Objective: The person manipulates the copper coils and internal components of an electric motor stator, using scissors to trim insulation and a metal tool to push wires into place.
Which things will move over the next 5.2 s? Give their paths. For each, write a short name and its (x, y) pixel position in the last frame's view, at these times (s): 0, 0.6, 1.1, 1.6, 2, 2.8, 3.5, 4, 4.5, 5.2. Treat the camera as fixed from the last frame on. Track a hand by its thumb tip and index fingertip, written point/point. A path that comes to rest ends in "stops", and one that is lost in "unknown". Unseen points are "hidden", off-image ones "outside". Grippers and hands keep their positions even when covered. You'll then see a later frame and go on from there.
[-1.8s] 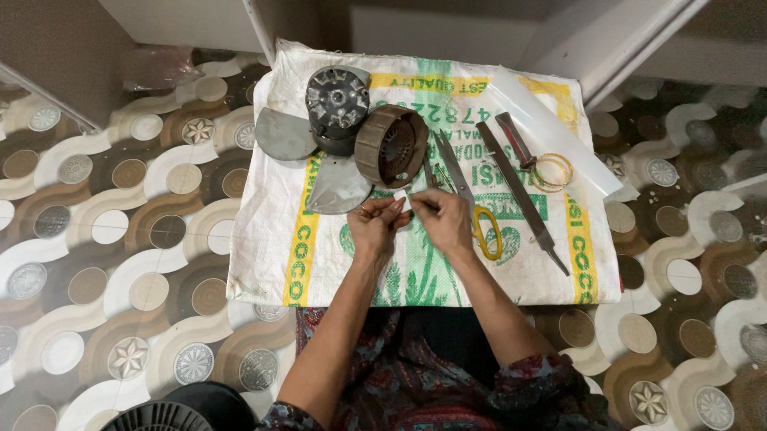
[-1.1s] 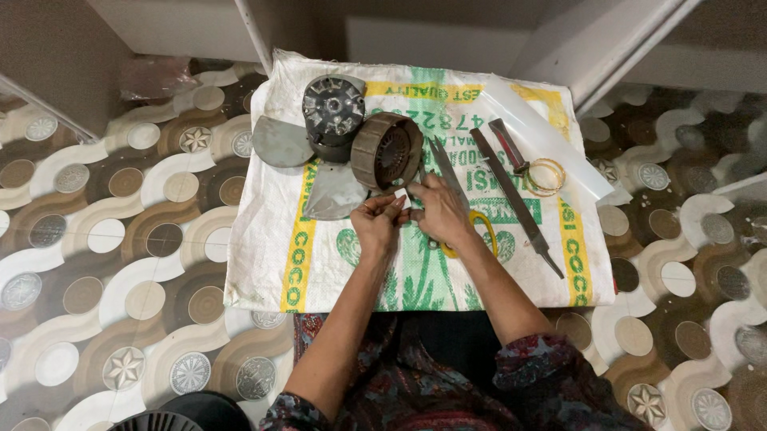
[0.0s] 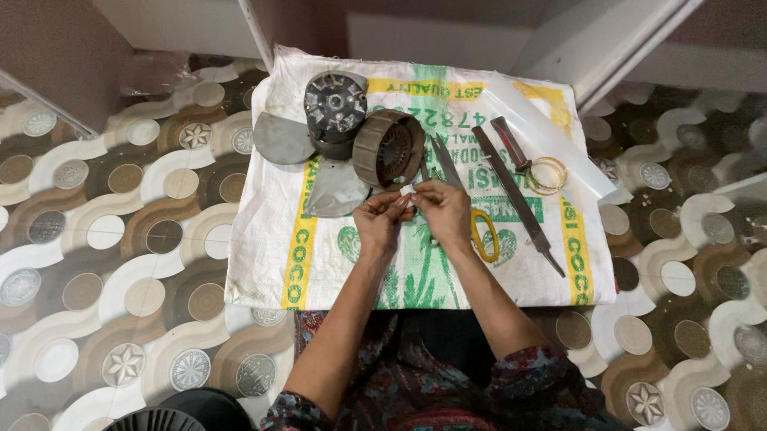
brown round motor stator: (388, 150) (388, 150) (388, 150) (388, 150) (388, 150) (411, 161) (408, 169) stops
small white insulation piece: (406, 192) (404, 194) (405, 196) (417, 190) (415, 197) (418, 180) hidden hidden hidden hidden
left hand: (402, 199)/(403, 194) (401, 198)/(400, 194) (401, 200)/(399, 195) (410, 195)/(409, 191) (412, 186)/(417, 184) (445, 125)/(412, 123) (443, 139)/(430, 131) stops
right hand: (414, 198)/(415, 189) (419, 197)/(420, 180) (416, 190)/(421, 175) (427, 184)/(423, 180) (426, 197)/(429, 176) (427, 183)/(427, 180) (426, 187)/(426, 183) (420, 184)/(423, 183) (410, 182)/(422, 178) (419, 182)/(418, 180)

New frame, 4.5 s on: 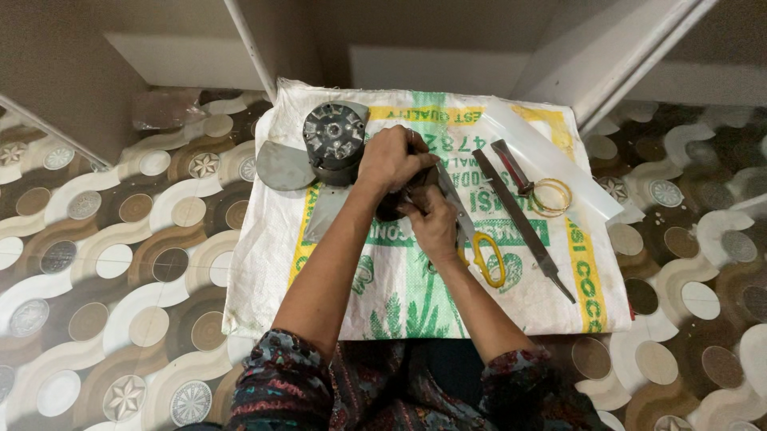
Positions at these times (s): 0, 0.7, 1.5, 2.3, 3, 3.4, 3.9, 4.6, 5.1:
brown round motor stator: (404, 189) (405, 189) (405, 189) (405, 189) (405, 187) (404, 189) (397, 189) (399, 182) (390, 164)
small white insulation piece: hidden hidden hidden hidden hidden hidden hidden (410, 205) (426, 202)
left hand: (434, 160)/(422, 153) (435, 161)/(423, 153) (433, 157)/(421, 151) (435, 156)/(420, 151) (438, 158)/(422, 150) (435, 160)/(421, 154) (429, 155)/(415, 152) (426, 137)/(403, 145) (425, 189)/(425, 166)
right hand: (402, 202)/(414, 198) (412, 202)/(411, 201) (416, 203)/(413, 195) (415, 200)/(420, 201) (419, 204)/(418, 196) (413, 208)/(416, 198) (418, 207)/(422, 203) (415, 206)/(419, 205) (427, 201)/(423, 198)

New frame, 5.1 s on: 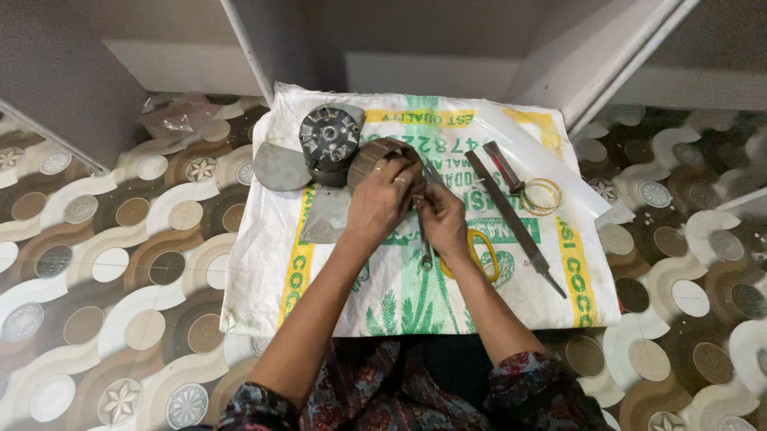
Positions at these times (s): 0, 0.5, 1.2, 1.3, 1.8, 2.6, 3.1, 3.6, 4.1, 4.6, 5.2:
small white insulation piece: (417, 200) (413, 199) (402, 215) (403, 214) (405, 215) (408, 216) (410, 222) (412, 225) (407, 227) (410, 218) (404, 221)
left hand: (415, 186)/(415, 164) (404, 200)/(408, 205) (403, 205)/(403, 206) (402, 205)/(403, 207) (399, 217)/(402, 216) (409, 218)/(407, 223) (409, 224)/(407, 228) (410, 225)/(408, 229) (406, 234)/(400, 232) (407, 220)/(407, 220) (400, 215)/(402, 218)
right hand: (418, 199)/(414, 196) (412, 204)/(414, 199) (410, 213)/(407, 209) (410, 209)/(409, 206) (409, 214)/(406, 215) (411, 215)/(410, 217) (414, 220)/(410, 222) (415, 218)/(411, 225) (409, 228)/(413, 231) (414, 208)/(412, 218) (414, 223)/(412, 221)

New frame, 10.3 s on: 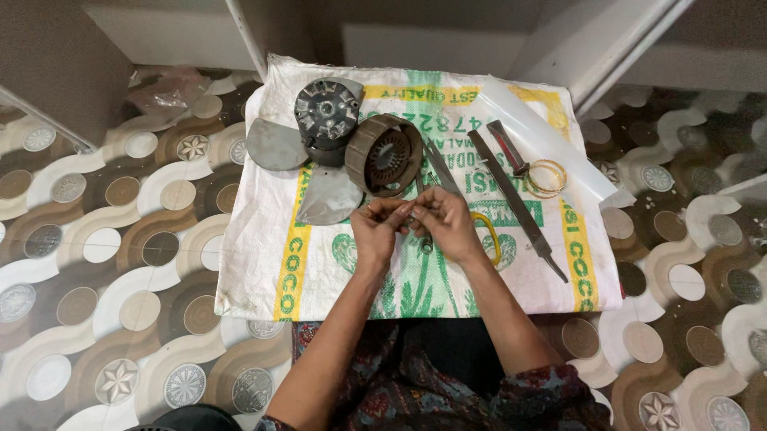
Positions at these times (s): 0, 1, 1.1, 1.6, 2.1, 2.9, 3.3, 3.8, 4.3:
small white insulation piece: (412, 206) (412, 207) (415, 210) (415, 208) (422, 211) (413, 205) (413, 188) (411, 195) (413, 206)
left hand: (407, 205)/(408, 203) (407, 205)/(409, 207) (408, 206)/(409, 207) (412, 205)/(412, 206) (415, 210)/(414, 209) (406, 199)/(407, 198) (406, 183)/(408, 191) (403, 192)/(406, 195) (410, 200)/(406, 206)

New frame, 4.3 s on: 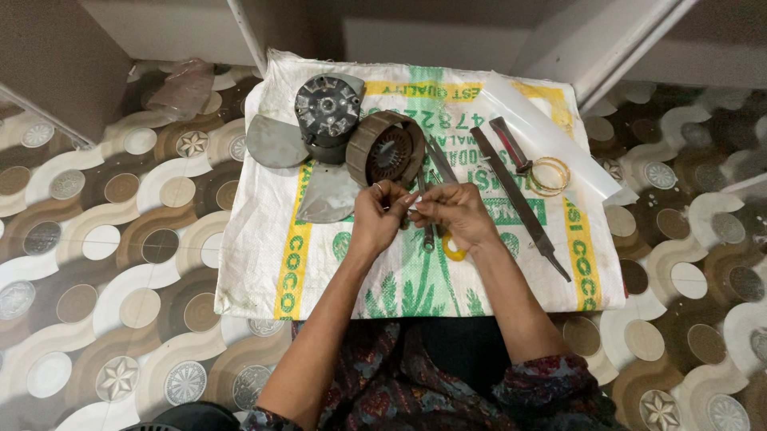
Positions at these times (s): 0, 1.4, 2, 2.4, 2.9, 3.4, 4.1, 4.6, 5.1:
right hand: (422, 205)/(421, 200) (421, 209)/(424, 207) (416, 208)/(421, 207) (417, 215)/(418, 210) (412, 204)/(413, 199) (416, 202)/(415, 198) (414, 197)/(414, 195) (413, 196)/(414, 193) (416, 188)/(420, 192)

